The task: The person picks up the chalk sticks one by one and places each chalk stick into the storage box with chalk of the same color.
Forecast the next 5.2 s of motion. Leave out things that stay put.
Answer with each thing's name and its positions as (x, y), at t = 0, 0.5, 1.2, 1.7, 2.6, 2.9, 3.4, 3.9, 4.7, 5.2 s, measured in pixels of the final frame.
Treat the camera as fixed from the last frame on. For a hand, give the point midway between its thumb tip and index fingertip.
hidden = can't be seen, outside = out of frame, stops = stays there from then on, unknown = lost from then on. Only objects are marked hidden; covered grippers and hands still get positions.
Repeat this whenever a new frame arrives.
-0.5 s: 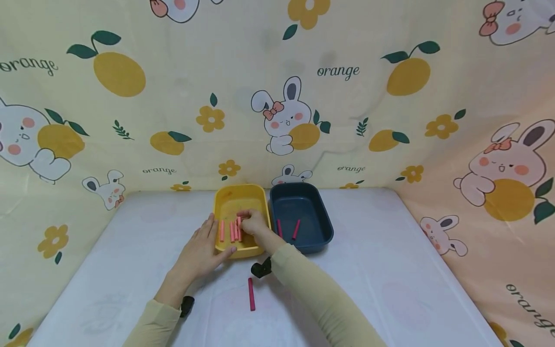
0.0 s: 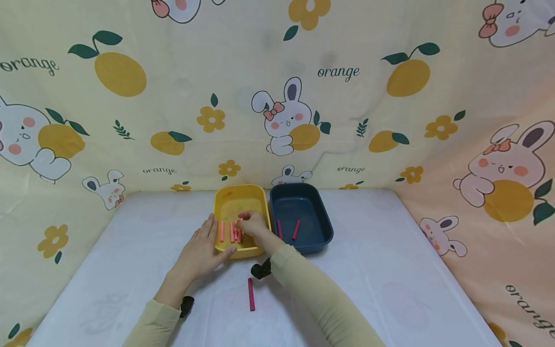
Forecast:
right hand: (242, 221) (240, 217) (240, 214) (241, 212) (251, 255) (254, 270) (254, 283) stops

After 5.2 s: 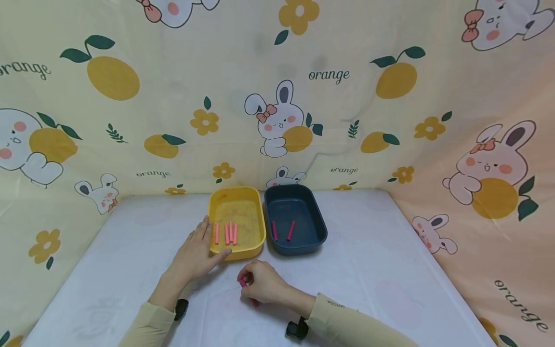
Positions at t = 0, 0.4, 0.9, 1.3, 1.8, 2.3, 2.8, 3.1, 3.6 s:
dark red chalk stick: (249, 293) (249, 291) (252, 280) (256, 264) (269, 241) (279, 225) (282, 221) (283, 224) (283, 229)
right hand: (247, 287) (246, 284) (251, 270) (258, 252) (274, 229) (286, 214) (289, 209) (288, 212) (287, 218)

